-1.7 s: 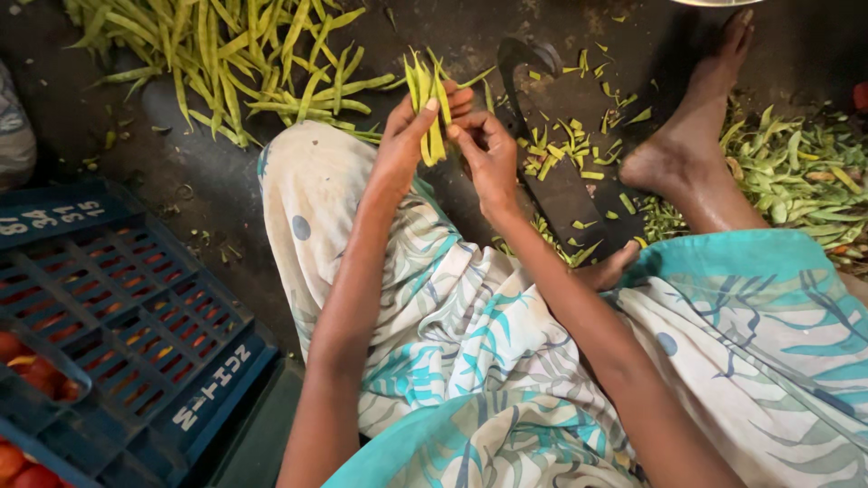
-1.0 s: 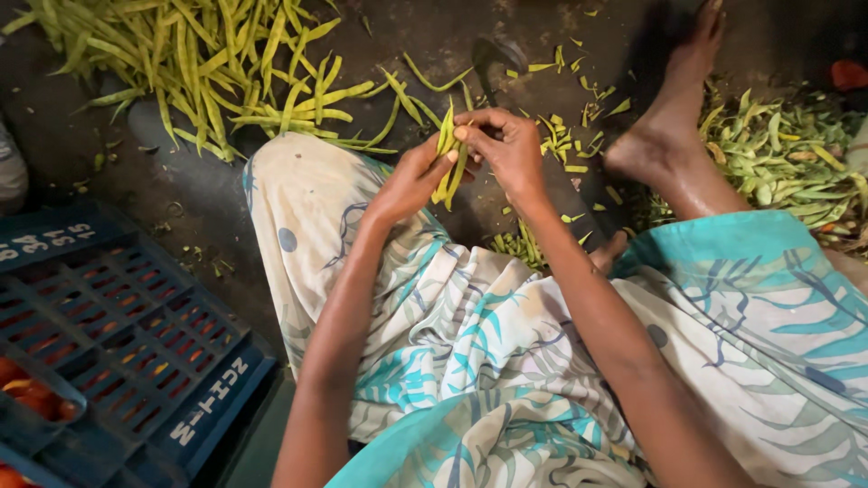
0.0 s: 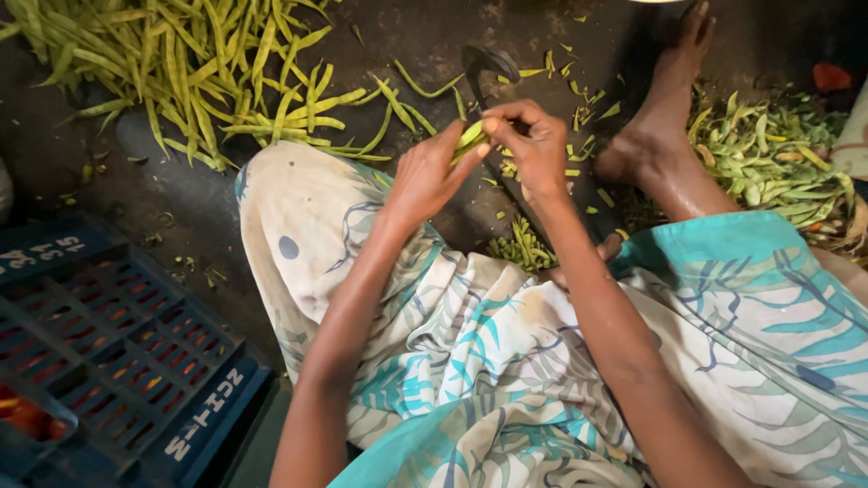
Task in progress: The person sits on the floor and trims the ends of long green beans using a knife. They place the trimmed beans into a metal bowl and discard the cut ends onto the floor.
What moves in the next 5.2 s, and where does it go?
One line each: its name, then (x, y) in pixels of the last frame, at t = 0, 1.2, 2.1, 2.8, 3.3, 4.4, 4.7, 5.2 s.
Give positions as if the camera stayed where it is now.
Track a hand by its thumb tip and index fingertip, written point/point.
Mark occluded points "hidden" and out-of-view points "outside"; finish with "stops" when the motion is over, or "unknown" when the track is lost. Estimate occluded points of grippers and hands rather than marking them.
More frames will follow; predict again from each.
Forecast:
small bunch of green beans: (469, 137) (465, 120) (436, 112) (479, 118) (476, 90) (468, 98) (465, 84) (471, 119)
left hand: (480, 150)/(461, 135) (466, 135)/(449, 132) (446, 110)/(432, 117) (463, 123)/(462, 101) (459, 102)/(458, 93) (449, 104)/(447, 94) (443, 93)/(439, 85) (462, 128)/(456, 96)
right hand: (489, 124)/(490, 117) (507, 105)/(503, 93) (481, 90)/(493, 95) (496, 97)/(491, 101) (485, 45)/(480, 52) (552, 39)/(529, 51) (492, 73)/(487, 77) (519, 110)/(512, 105)

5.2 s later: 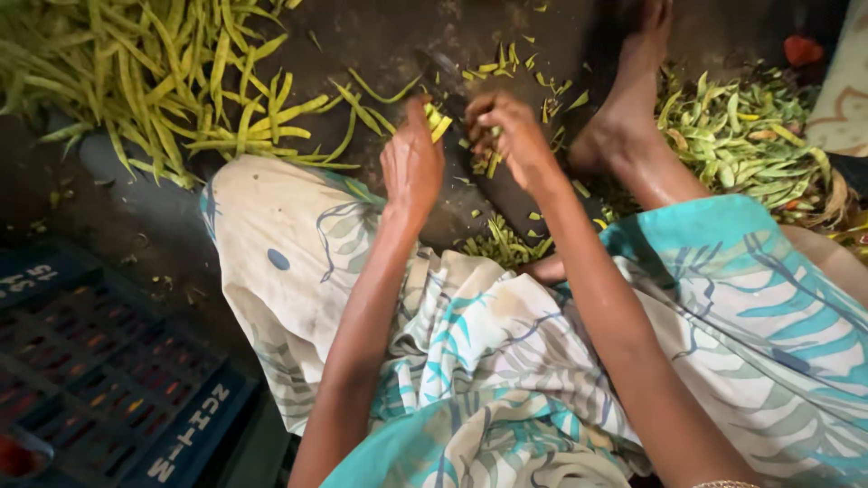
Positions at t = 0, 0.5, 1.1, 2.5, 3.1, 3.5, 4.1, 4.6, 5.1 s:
small bunch of green beans: (435, 123) (443, 124) (436, 96) (434, 106) (422, 101) (458, 122) (447, 109) (437, 96) (435, 94)
left hand: (427, 132)/(418, 101) (441, 136)/(411, 83) (423, 104)/(414, 103) (425, 113)/(411, 107) (414, 122)/(405, 119) (442, 132)/(439, 133) (443, 129)/(427, 108) (411, 87)/(408, 89) (406, 60)/(409, 60)
right hand: (482, 111)/(476, 106) (448, 138)/(450, 106) (449, 80)/(446, 67) (423, 51)/(438, 74) (457, 52)/(452, 84) (466, 93)/(457, 114) (463, 91)/(461, 110) (442, 52)/(443, 71) (434, 48)/(440, 62)

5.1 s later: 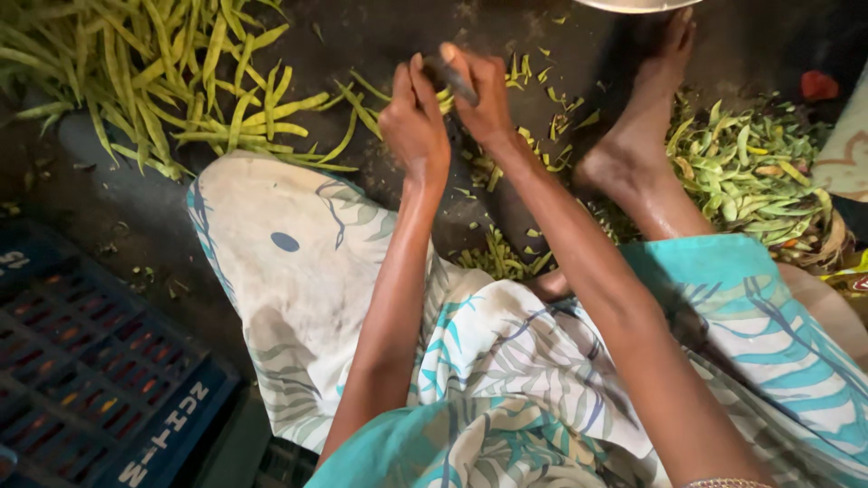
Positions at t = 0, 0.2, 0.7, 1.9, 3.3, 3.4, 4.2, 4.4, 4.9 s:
small bunch of green beans: (443, 100) (443, 80) (442, 79) (442, 64) (401, 149) (409, 144) hidden hidden hidden
left hand: (415, 64)/(418, 63) (416, 58)/(419, 60) (411, 48)/(411, 44) (413, 49)/(418, 54) (393, 155)/(395, 145) (401, 150)/(401, 142) (448, 151)/(455, 143) (378, 161)/(380, 144) (397, 171)/(384, 160)
right hand: (446, 52)/(451, 66) (445, 58)/(448, 46) (445, 49)/(449, 54) (456, 49)/(454, 25) unknown

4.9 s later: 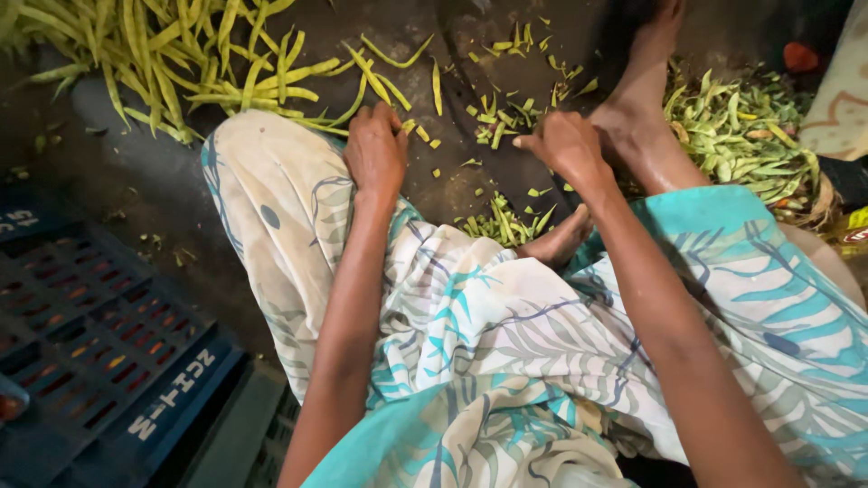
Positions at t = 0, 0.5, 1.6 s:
left hand: (405, 137)/(394, 124) (425, 118)/(430, 110) (445, 101)/(442, 98)
right hand: (520, 147)/(546, 144) (524, 158)/(539, 154) (493, 96)/(494, 78)

